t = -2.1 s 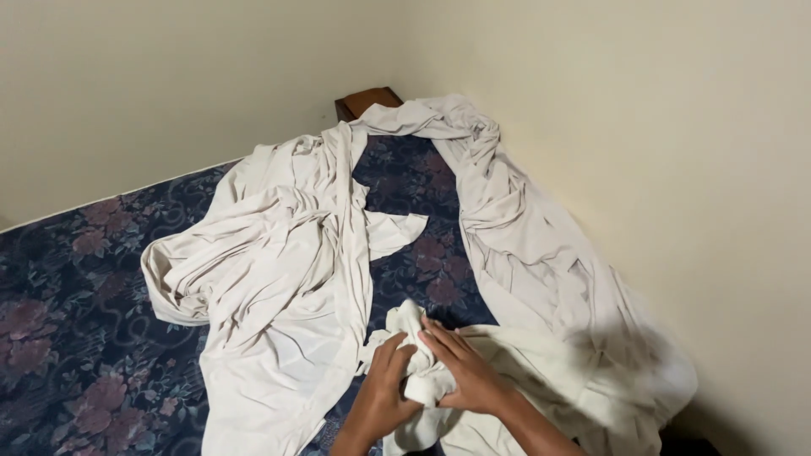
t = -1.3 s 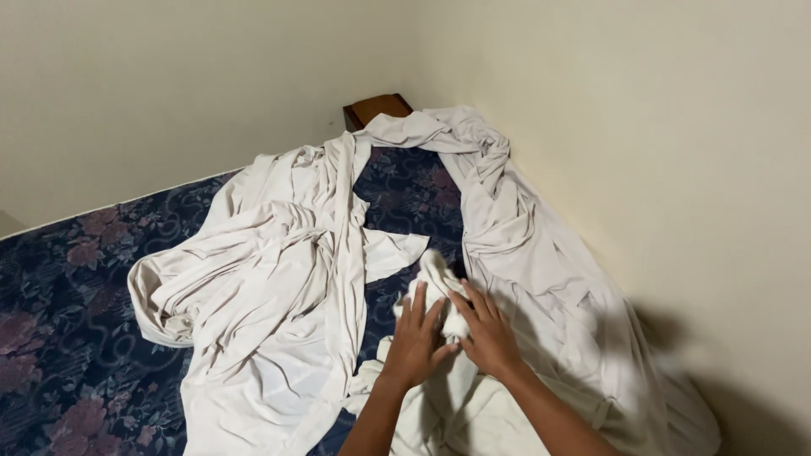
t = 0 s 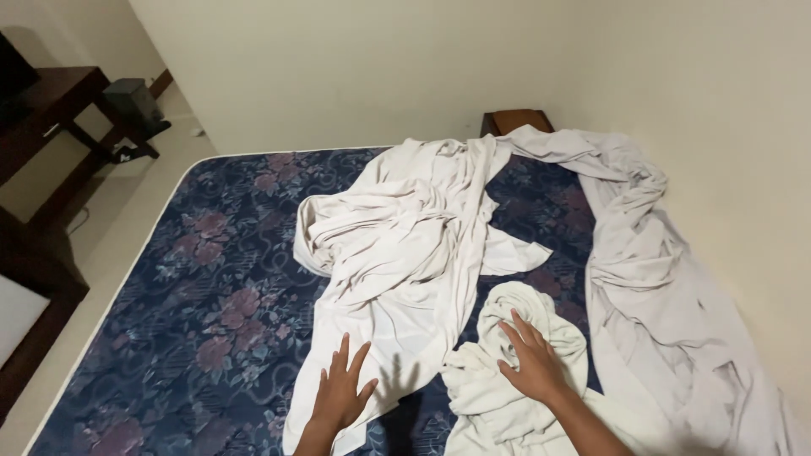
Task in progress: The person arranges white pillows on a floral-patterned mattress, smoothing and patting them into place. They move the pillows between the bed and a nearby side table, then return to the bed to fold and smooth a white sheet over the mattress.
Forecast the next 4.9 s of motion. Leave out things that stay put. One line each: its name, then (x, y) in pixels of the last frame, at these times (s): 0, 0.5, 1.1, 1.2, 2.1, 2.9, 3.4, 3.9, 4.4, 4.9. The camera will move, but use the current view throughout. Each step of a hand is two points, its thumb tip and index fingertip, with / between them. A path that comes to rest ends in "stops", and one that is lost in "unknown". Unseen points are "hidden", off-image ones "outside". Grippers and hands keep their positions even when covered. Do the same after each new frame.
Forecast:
large white bed sheet: (403, 253) (403, 253) (403, 253) (403, 253) (403, 253) (395, 233) (392, 242) (385, 254) (388, 255) (396, 252)
left hand: (376, 383)/(367, 344) (348, 407)/(343, 372) (344, 396)/(328, 366) (346, 394)/(327, 369) (360, 389)/(327, 372) (348, 386)/(341, 360) (328, 408)/(331, 381) outside/(261, 449) outside/(274, 420) outside/(280, 435)
right hand: (501, 365)/(499, 320) (461, 385)/(459, 342) (420, 375)/(414, 341) (405, 374)/(396, 341) (359, 381)/(336, 354) (363, 375)/(344, 359) (388, 362)/(362, 330) (352, 389)/(318, 380) (314, 425)/(288, 413) (370, 380)/(347, 356)

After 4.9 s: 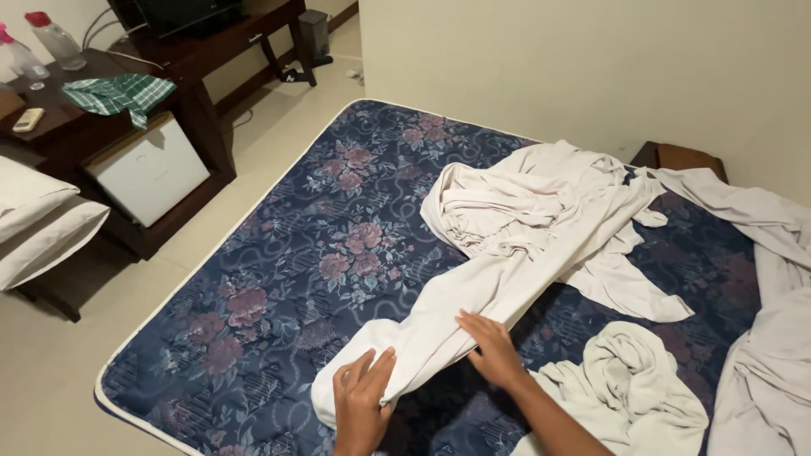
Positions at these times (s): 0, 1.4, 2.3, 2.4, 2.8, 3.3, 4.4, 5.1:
large white bed sheet: (532, 243) (527, 246) (518, 245) (521, 243) (527, 249) (514, 251) (517, 252) (515, 259)
left hand: (387, 394)/(392, 358) (397, 382)/(400, 363) (389, 375)/(403, 342) (376, 381)/(390, 345) (375, 393)/(371, 348) (383, 381)/(388, 357) (374, 383)/(377, 364) (420, 405)/(398, 352)
right hand: (470, 350)/(457, 318) (475, 355)/(452, 329) (455, 352)/(431, 328) (465, 348)/(443, 323) (453, 347)/(436, 326) (420, 374)/(399, 350) (425, 371)/(399, 347) (445, 362)/(433, 340)

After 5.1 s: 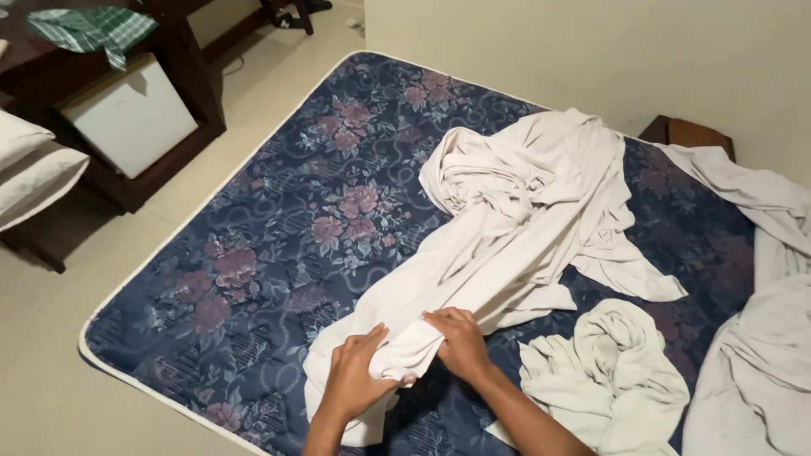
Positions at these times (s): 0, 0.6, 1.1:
large white bed sheet: (513, 234) (502, 241) (493, 237)
left hand: (407, 380)/(387, 326) (398, 364)/(399, 339) (382, 371)/(388, 341)
right hand: (435, 337)/(424, 315) (418, 358)/(406, 335) (470, 330)/(446, 309)

